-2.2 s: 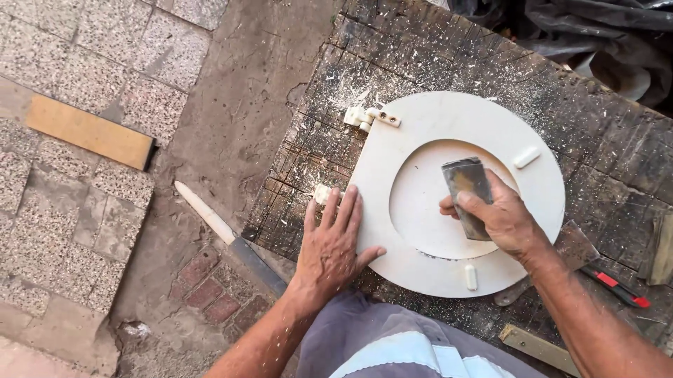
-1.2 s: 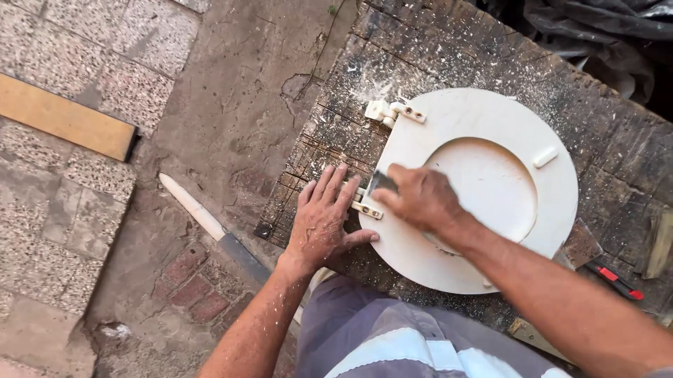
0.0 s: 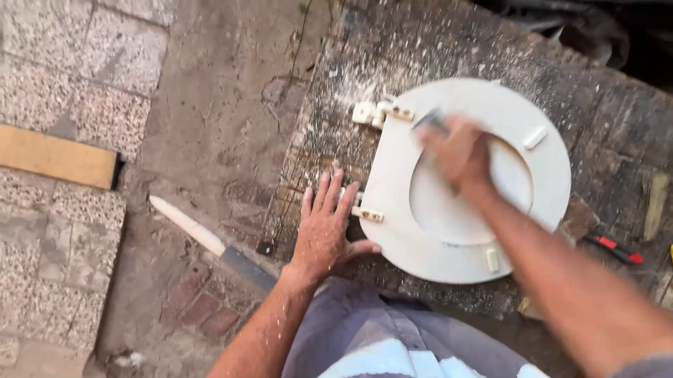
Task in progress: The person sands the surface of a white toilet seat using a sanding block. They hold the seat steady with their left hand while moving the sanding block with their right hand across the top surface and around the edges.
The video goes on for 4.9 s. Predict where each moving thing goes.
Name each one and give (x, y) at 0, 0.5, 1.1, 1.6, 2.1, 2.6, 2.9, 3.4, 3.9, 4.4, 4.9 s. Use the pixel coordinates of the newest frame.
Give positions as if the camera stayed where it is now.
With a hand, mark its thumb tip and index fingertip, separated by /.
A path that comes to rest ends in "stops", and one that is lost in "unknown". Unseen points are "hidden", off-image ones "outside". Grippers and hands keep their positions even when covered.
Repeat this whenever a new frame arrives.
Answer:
grey sanding block: (433, 128) (397, 195) (407, 206) (391, 236) (365, 231) (380, 236) (373, 232) (389, 239) (368, 234) (398, 248) (385, 243)
left hand: (381, 252)/(356, 185) (381, 249)/(354, 183) (380, 250)/(354, 183) (379, 250)/(355, 183) (361, 246)/(353, 183) (342, 209)/(354, 185) (339, 207)/(352, 186) (338, 207)/(351, 186) (338, 207)/(351, 186) (339, 213)/(352, 186) (341, 211)/(352, 183)
right hand: (415, 138)/(434, 140) (378, 204)/(402, 207) (390, 210)/(421, 220) (394, 238)/(398, 234) (375, 243)/(364, 224) (395, 248)/(380, 233) (387, 243)/(369, 228) (401, 251)/(383, 234) (379, 248)/(363, 226) (411, 260)/(392, 241) (393, 258)/(374, 235)

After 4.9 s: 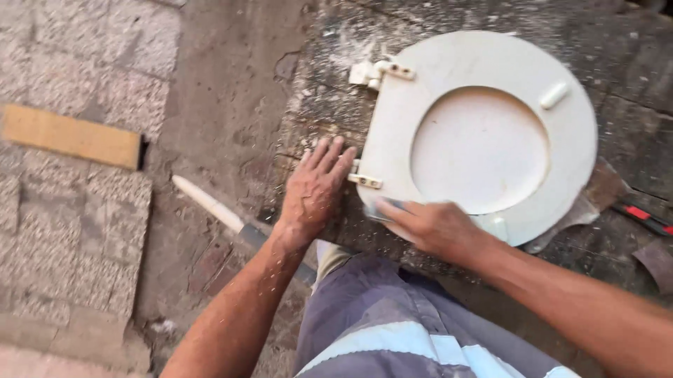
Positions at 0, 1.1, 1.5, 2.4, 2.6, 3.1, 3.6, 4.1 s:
grey sanding block: (385, 210) (402, 226) (396, 220) (367, 211) (397, 232) (407, 233) (390, 206) (433, 234)
right hand: (393, 225)/(374, 202) (417, 236)/(405, 221) (410, 232)/(395, 215) (384, 226)/(363, 207) (412, 250)/(391, 228) (422, 247)/(401, 226) (402, 221)/(390, 204) (449, 249)/(424, 226)

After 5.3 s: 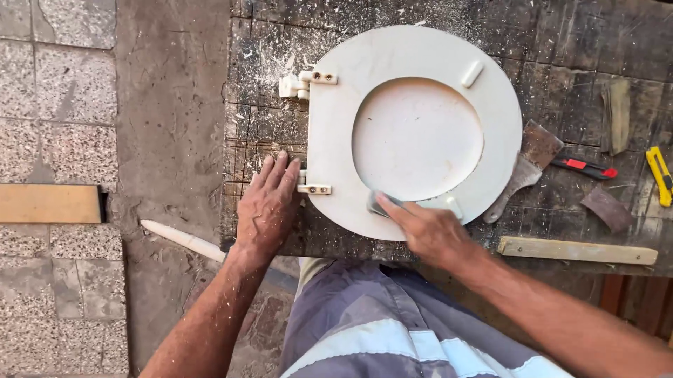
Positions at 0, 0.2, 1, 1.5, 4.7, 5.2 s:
grey sanding block: (384, 204) (419, 228) (419, 214) (415, 208) (427, 217) (418, 241)
left hand: (291, 197)/(301, 162) (291, 200)/(300, 162) (366, 233)/(351, 197) (367, 233)/(332, 172) (444, 235)/(415, 249) (408, 225)/(403, 242)
right hand: (397, 216)/(379, 197) (428, 237)/(410, 219) (415, 211)/(427, 205) (405, 207)/(424, 201) (431, 202)/(432, 197) (458, 164)/(460, 152)

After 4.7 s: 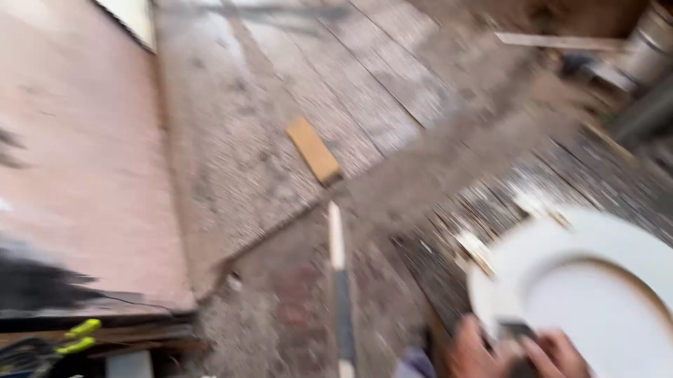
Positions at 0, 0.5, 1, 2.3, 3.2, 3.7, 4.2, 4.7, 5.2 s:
grey sanding block: (514, 338) (482, 332) (490, 324) (456, 288) (449, 271) (472, 341) (471, 338) (461, 321) (460, 308)
left hand: (522, 343)/(485, 335) (497, 312)/(479, 324) (510, 300)/(489, 308) (459, 257)/(457, 269) (451, 238)/(449, 248) (467, 302)/(468, 313) (473, 299)/(468, 311) (464, 284)/(457, 295) (484, 284)/(459, 291)
right hand: (527, 344)/(531, 343) (583, 322)/(593, 315) (554, 304)/(567, 309) (551, 308)/(566, 315) stops

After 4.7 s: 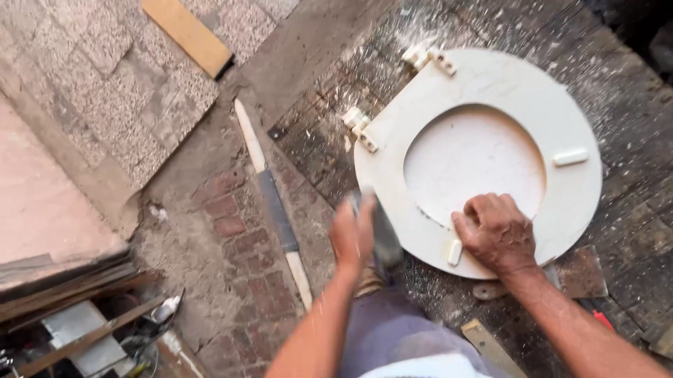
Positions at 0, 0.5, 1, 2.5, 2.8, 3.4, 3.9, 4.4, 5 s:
grey sanding block: (379, 231) (378, 219) (399, 213) (548, 284) (588, 289) stops
curved dark brown sandpaper piece: hidden hidden hidden outside outside (553, 351) (427, 278) (436, 243) (436, 245)
left hand: (371, 199)/(367, 210) (393, 197)/(369, 206) (422, 210)/(401, 211) (586, 308)/(587, 272) (522, 365)/(591, 357) (524, 339)/(532, 331) (423, 283)/(410, 263) (381, 216)/(372, 138) (379, 222)/(372, 137)
right hand: (455, 213)/(472, 214) (455, 212)/(472, 215) (453, 212)/(470, 215) outside (564, 374)/(553, 341) (549, 331)/(543, 327) (415, 259)/(429, 266) (418, 217)/(441, 223) (415, 222)/(438, 229)

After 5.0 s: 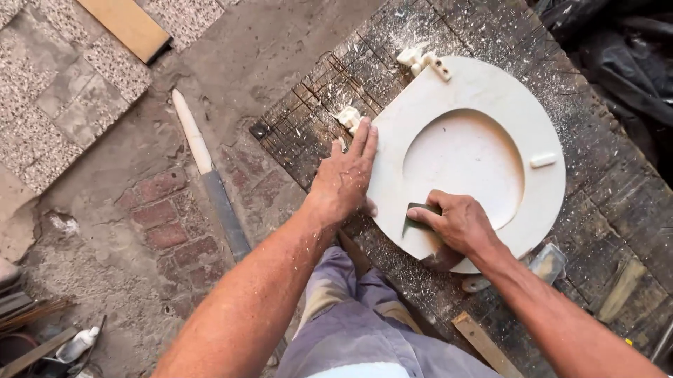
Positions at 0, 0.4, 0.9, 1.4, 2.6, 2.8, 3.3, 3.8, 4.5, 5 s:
curved dark brown sandpaper piece: (431, 237) (426, 232) (417, 221) (407, 202) (434, 235) (411, 215) (420, 229) (435, 238) (412, 220) (429, 238)
right hand: (410, 215)/(430, 221) (401, 210)/(424, 216) (396, 196)/(420, 202) (389, 167)/(416, 181) (412, 212)/(434, 220) (390, 183)/(413, 188) (399, 202)/(425, 207) (413, 215)/(435, 226) (389, 193)/(420, 194) (407, 218)/(432, 219)

